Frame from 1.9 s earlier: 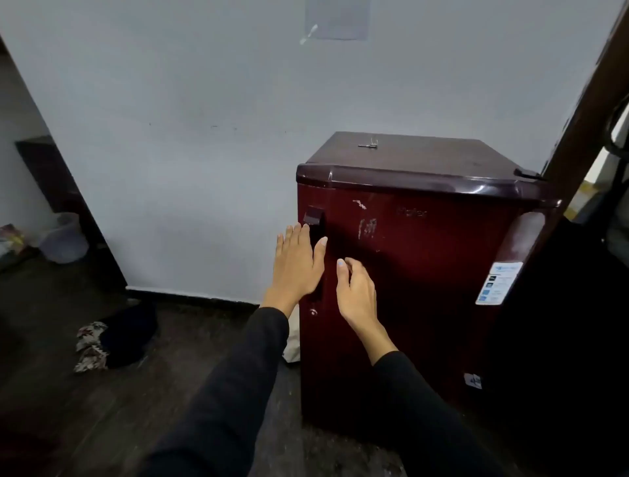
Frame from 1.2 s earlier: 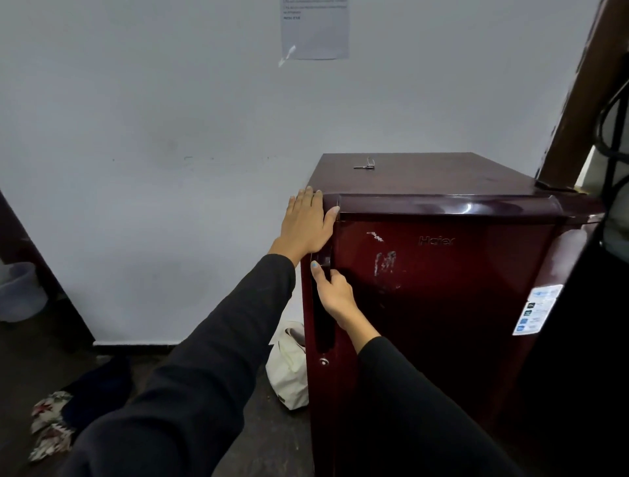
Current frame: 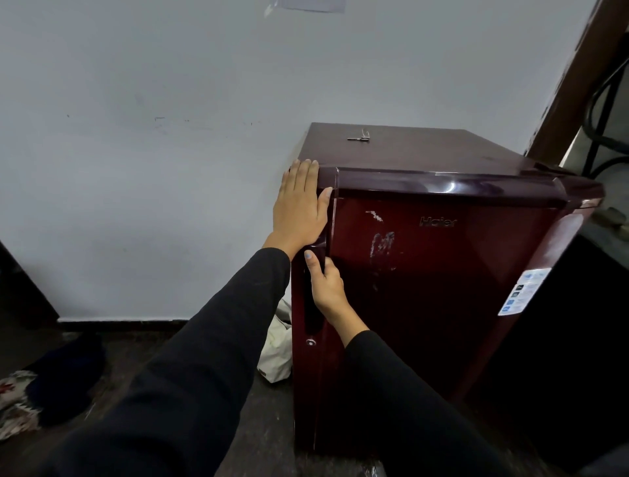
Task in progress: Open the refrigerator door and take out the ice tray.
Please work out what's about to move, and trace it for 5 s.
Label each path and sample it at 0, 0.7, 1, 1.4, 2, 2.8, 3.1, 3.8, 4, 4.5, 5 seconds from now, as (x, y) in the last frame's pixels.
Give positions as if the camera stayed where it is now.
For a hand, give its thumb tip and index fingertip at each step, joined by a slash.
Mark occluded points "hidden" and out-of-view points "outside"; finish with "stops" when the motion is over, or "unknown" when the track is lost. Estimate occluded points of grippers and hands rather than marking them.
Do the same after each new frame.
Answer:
maroon refrigerator door: (423, 310) (435, 348) (453, 369) (483, 378) (544, 416) (618, 461) (593, 409) stops
left hand: (327, 186)/(311, 165) (367, 254)/(335, 215) (426, 308)/(382, 254) outside/(551, 361) unknown
right hand: (303, 245)/(309, 261) (359, 339)/(358, 322) (421, 415)/(394, 386) outside outside unknown

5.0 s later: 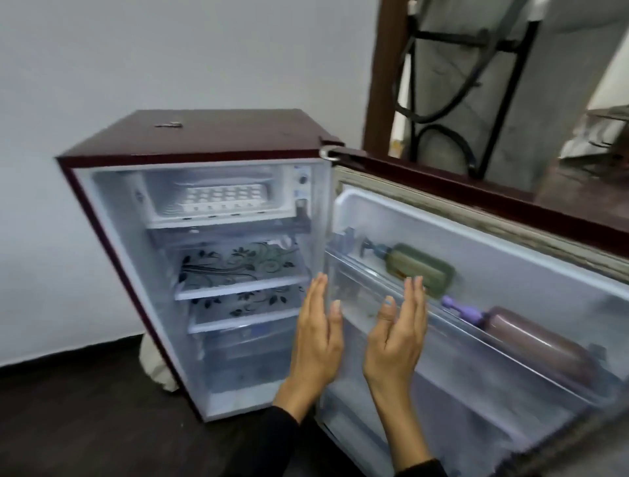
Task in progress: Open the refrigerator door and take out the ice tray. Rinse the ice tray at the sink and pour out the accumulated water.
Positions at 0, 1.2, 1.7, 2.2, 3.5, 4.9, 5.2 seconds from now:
white ice tray: (223, 199) (224, 196) (225, 197) (229, 224) outside hidden hidden
left hand: (340, 301)/(326, 271) (179, 190)/(173, 196) (177, 198)/(177, 192) (174, 224)/(166, 214) (532, 447)/(538, 425) unknown
right hand: (389, 298)/(407, 276) (253, 185)/(259, 188) (260, 195)/(255, 188) (274, 226)/(280, 213) outside unknown

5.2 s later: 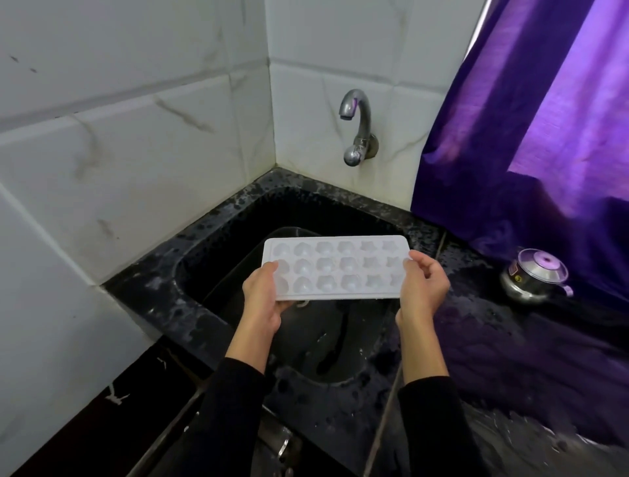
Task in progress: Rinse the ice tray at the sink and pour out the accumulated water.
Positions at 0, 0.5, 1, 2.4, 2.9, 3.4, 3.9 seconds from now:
white ice tray: (336, 268) (339, 227) (342, 216) (360, 210) (346, 219) (339, 225) (339, 224)
left hand: (277, 264)/(279, 264) (290, 211)/(298, 222) (300, 197)/(307, 209) (314, 198)/(323, 209) (303, 203)/(311, 213) (296, 210)/(304, 219) (298, 210)/(305, 220)
right hand: (409, 261)/(411, 252) (400, 227)/(402, 219) (356, 153)/(368, 159) (324, 189)/(349, 175) (345, 209)/(383, 206) (343, 216)/(373, 210) (347, 218)/(373, 209)

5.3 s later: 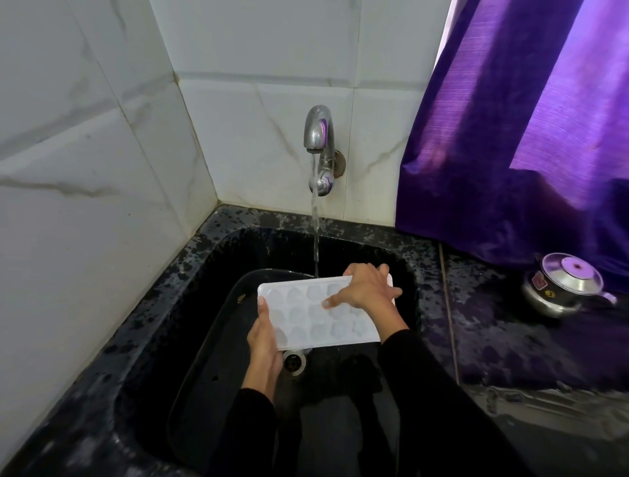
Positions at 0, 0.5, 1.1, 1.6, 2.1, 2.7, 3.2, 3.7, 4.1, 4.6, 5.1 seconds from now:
white ice tray: (326, 312) (324, 302) (357, 282) (344, 279) (320, 280) (316, 295) (325, 311) (350, 300) (361, 291) (351, 288) (362, 276)
left hand: (265, 293)/(282, 308) (275, 312)/(284, 306) (291, 278)/(312, 275) (285, 277)/(303, 279) (261, 274)/(277, 276) (267, 294)/(276, 289) (243, 288)/(280, 316) (279, 284)/(305, 288) (296, 274)/(315, 281) (286, 276)/(304, 283) (299, 258)/(315, 267)
right hand: (321, 304)/(342, 278) (351, 315)/(344, 309) (285, 285)/(293, 264) (314, 266)/(337, 245) (323, 267)/(348, 248) (332, 322)/(341, 268) (347, 291)/(373, 281) (396, 277)/(407, 287) (420, 285)/(426, 282) (416, 275)/(417, 276) (433, 273)/(430, 270)

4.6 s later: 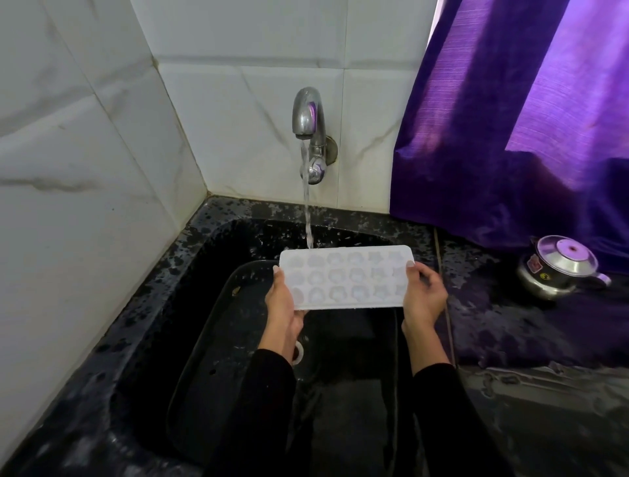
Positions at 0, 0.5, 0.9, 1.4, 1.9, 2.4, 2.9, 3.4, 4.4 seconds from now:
white ice tray: (346, 277) (357, 264) (342, 265) (318, 273) (306, 273) (289, 280) (262, 287) (255, 272) (305, 246)
left hand: (280, 267)/(299, 273) (292, 249)/(309, 257) (282, 251)/(295, 259) (257, 264)/(270, 270) (243, 268)/(259, 273) (225, 280)/(242, 283) (197, 290)/(216, 297) (190, 275)/(210, 282) (249, 240)/(266, 249)
right hand: (411, 262)/(412, 263) (429, 259)/(425, 256) (412, 256)/(409, 255) (385, 259)/(383, 257) (374, 254)/(372, 251) (356, 257)/(355, 254) (330, 260)/(327, 257) (322, 243)/(319, 242) (309, 153)/(314, 175)

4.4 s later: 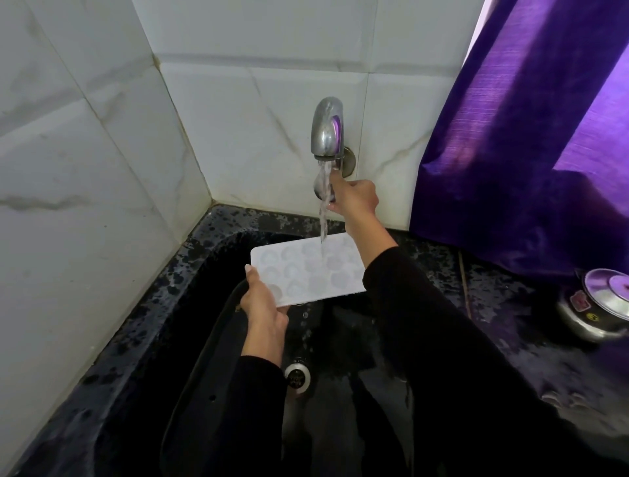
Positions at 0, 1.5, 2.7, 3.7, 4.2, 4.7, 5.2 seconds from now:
white ice tray: (316, 269) (326, 361) (342, 397) (338, 395) (339, 393) stops
left hand: (255, 261)/(273, 270) (233, 370)/(263, 363) (224, 431)/(267, 399) (220, 427)/(261, 395) (224, 423)/(264, 393) (228, 420)/(266, 390) (229, 419)/(267, 390)
right hand: (325, 166)/(329, 191) (417, 321)/(396, 345) (436, 352)/(400, 329) (412, 360)/(390, 340) (419, 359)/(389, 338) (414, 361)/(371, 343) (401, 364)/(369, 342)

